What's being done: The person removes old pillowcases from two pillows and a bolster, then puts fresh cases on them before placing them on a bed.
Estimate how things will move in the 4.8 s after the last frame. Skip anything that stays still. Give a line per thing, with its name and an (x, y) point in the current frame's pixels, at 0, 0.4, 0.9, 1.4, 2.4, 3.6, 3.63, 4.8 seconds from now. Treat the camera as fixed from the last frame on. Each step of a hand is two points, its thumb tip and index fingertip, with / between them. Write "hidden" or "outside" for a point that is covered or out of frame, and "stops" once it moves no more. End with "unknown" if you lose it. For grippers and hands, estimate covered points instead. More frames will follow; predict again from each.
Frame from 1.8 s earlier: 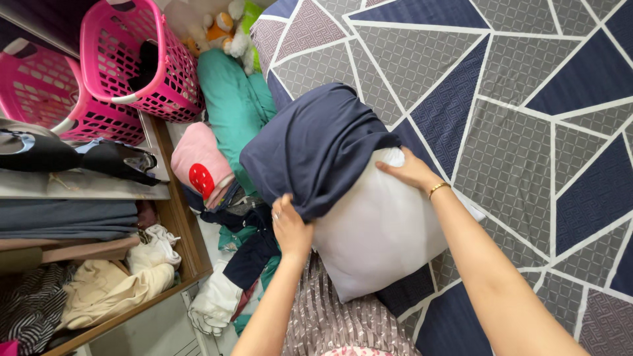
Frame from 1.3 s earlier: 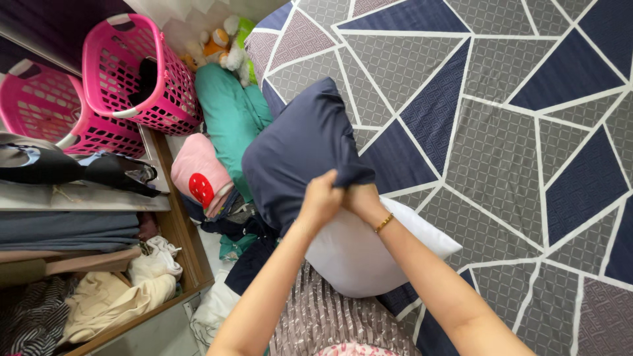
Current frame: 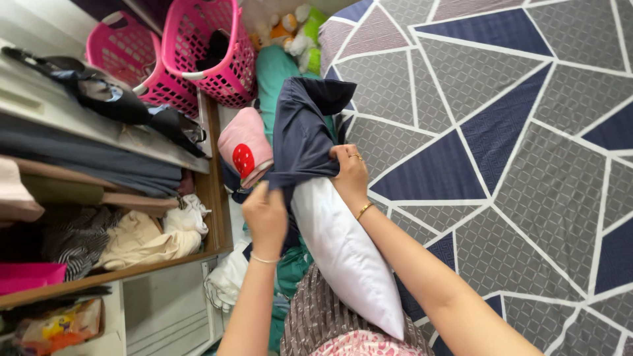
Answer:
white pillow: (338, 247) (333, 251) (329, 238) (321, 213) (295, 203) (323, 200) (324, 202) (420, 123)
navy blue pillowcase: (305, 133) (284, 155) (266, 166) (263, 144) (239, 192) (307, 101) (310, 102) (380, 27)
left hand: (275, 184)/(277, 185) (255, 213)/(245, 203) (237, 214)/(241, 206) (200, 210)/(200, 197) (196, 229)/(210, 228) (298, 123)/(288, 104) (301, 121)/(292, 105) (307, 129)/(304, 114)
right hand: (335, 170)/(334, 156) (334, 185)/(329, 184) (331, 159)/(314, 148) (337, 130)/(336, 129) (342, 151)/(340, 142) (321, 109)/(326, 109) (322, 109)/(326, 108) (501, 76)/(519, 66)

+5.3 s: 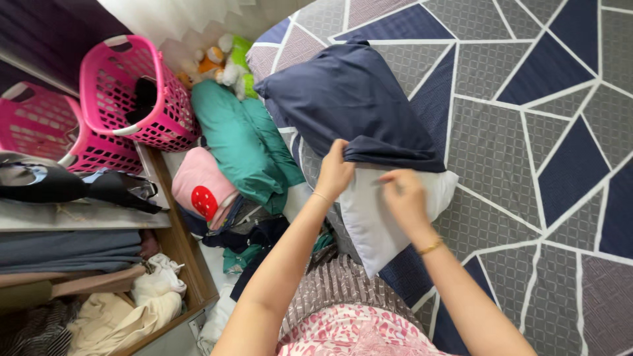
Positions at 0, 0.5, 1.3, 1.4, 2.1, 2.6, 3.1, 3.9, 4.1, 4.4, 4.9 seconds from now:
white pillow: (381, 213) (391, 230) (401, 173) (403, 179) (367, 207) (386, 205) (352, 235) (365, 235) (399, 198) (489, 205) (443, 228)
navy blue pillowcase: (356, 104) (355, 111) (336, 85) (325, 83) (320, 112) (329, 129) (323, 140) (339, 149) (379, 130) (477, 117) (444, 144)
left hand: (351, 151)/(347, 145) (340, 145)/(341, 127) (345, 139)/(343, 139) (331, 117)/(328, 117) (330, 216)/(317, 211) (296, 203)/(320, 197) (313, 224)/(315, 223) (304, 233)/(308, 219) (321, 200)/(339, 187) (404, 209)/(414, 214) (358, 202)/(352, 194)
right hand: (389, 185)/(386, 181) (349, 150)/(340, 136) (344, 112)/(340, 109) (342, 117)/(339, 116) (357, 175)/(338, 168) (403, 194)/(375, 186) (425, 189)/(409, 181) (433, 196)/(426, 189) (499, 145)/(491, 129) (526, 115)/(517, 106) (385, 229)/(381, 222)

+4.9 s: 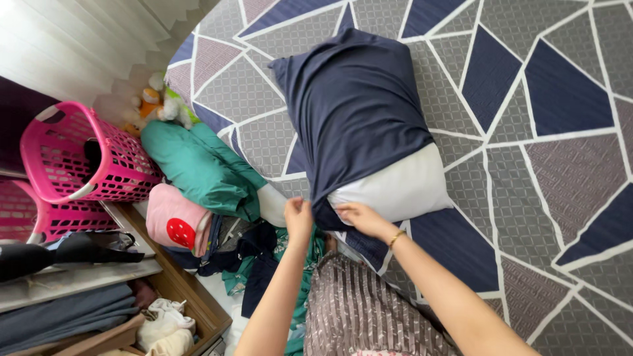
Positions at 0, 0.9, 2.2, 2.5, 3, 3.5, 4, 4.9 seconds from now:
white pillow: (396, 188) (400, 245) (431, 224) (422, 222) (437, 223) (437, 203) (349, 198) (341, 174)
navy blue pillowcase: (356, 114) (375, 136) (387, 155) (383, 154) (383, 152) (359, 142) (327, 107) (320, 122)
left hand: (308, 202)/(301, 197) (468, 189)/(471, 184) (456, 191)/(450, 169) (448, 183)/(446, 162) (451, 201)/(448, 172) (410, 212)/(421, 193) (305, 174)/(300, 164) (275, 203)/(279, 188)
right hand: (345, 215)/(340, 210) (414, 179)/(421, 169) (472, 168)/(462, 161) (450, 195)/(449, 187) (481, 228)/(489, 218) (479, 189)/(481, 185) (389, 236)/(392, 223) (388, 168)/(391, 150)

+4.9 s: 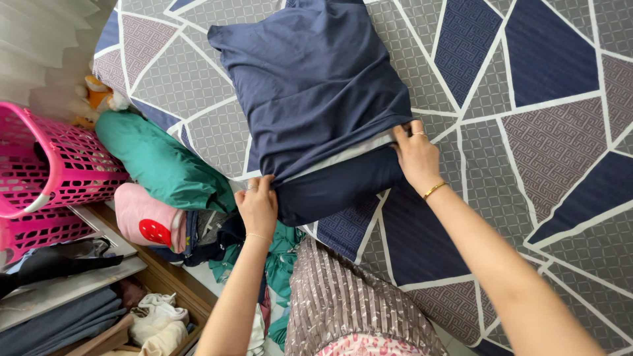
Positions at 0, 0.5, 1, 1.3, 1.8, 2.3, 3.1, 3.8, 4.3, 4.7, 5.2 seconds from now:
navy blue pillowcase: (315, 99) (299, 102) (318, 107) (319, 105) (323, 132) (359, 167) (387, 163) (482, 94) (394, 66) (395, 65) (372, 126)
left hand: (272, 192)/(275, 176) (278, 200)/(272, 203) (278, 237)/(275, 230) (281, 236)/(281, 228) (268, 167)/(262, 165) (273, 114)/(267, 124) (296, 60)/(286, 50) (407, 84)/(407, 67) (384, 167)/(377, 172) (369, 166)/(365, 158) (291, 184)/(319, 173)
right hand: (393, 146)/(396, 126) (401, 142)/(398, 135) (444, 171)/(445, 171) (433, 175)/(436, 177) (409, 146)/(411, 140) (437, 131)/(442, 129) (449, 140)/(467, 160) (456, 150)/(482, 148) (461, 173)/(465, 175) (521, 96)/(506, 83) (507, 133)/(482, 111)

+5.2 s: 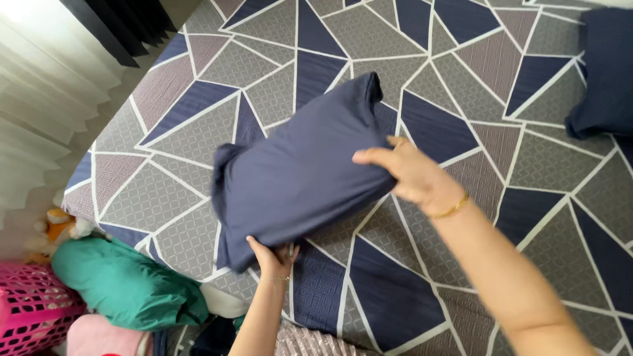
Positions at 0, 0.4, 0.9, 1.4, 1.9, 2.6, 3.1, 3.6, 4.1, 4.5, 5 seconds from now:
navy blue pillowcase: (302, 173) (322, 149) (287, 108) (307, 156) (307, 167) (324, 178) (349, 202) (376, 226) (385, 226) (401, 227) (396, 227)
left hand: (247, 237)/(274, 228) (229, 184)/(244, 180) (164, 99)/(172, 98) (370, 220)/(362, 211) (380, 230)/(387, 197) (364, 214)/(360, 200) (439, 281)/(424, 280) (397, 227)/(392, 227) (410, 213)/(410, 208) (431, 220)/(430, 214) (383, 225)/(383, 215)
right hand: (364, 149)/(356, 145) (406, 75)/(393, 70) (415, 158)/(415, 131) (404, 190)/(398, 192) (409, 194)/(407, 198) (396, 206)/(377, 200) (448, 252)/(454, 259) (415, 232)/(423, 219) (428, 233)/(434, 232) (439, 240)/(445, 241) (432, 236)/(436, 238)

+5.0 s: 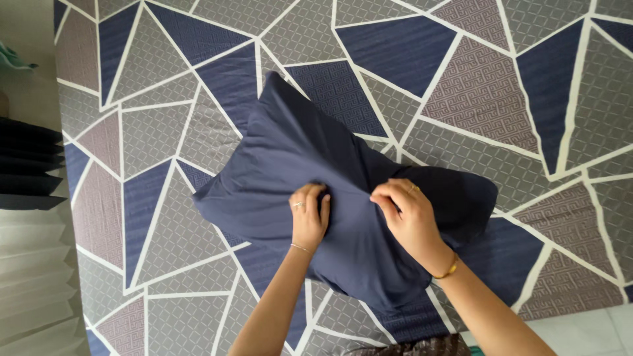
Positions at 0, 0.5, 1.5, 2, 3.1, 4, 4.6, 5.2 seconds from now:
navy blue pillowcase: (336, 198) (327, 206) (281, 199) (286, 182) (276, 159) (333, 211) (317, 194) (312, 144)
left hand: (328, 196)/(322, 186) (331, 197)/(341, 196) (360, 236)/(356, 234) (346, 235)/(341, 233) (274, 248)/(274, 258) (237, 132)/(231, 139) (217, 200)/(203, 204) (208, 182)/(193, 190)
right hand: (374, 195)/(380, 194) (371, 185)/(363, 183) (422, 163)/(421, 161) (397, 210)/(390, 211) (356, 229)/(355, 220) (471, 168)/(469, 168) (431, 201)/(431, 204) (384, 260)/(392, 263)

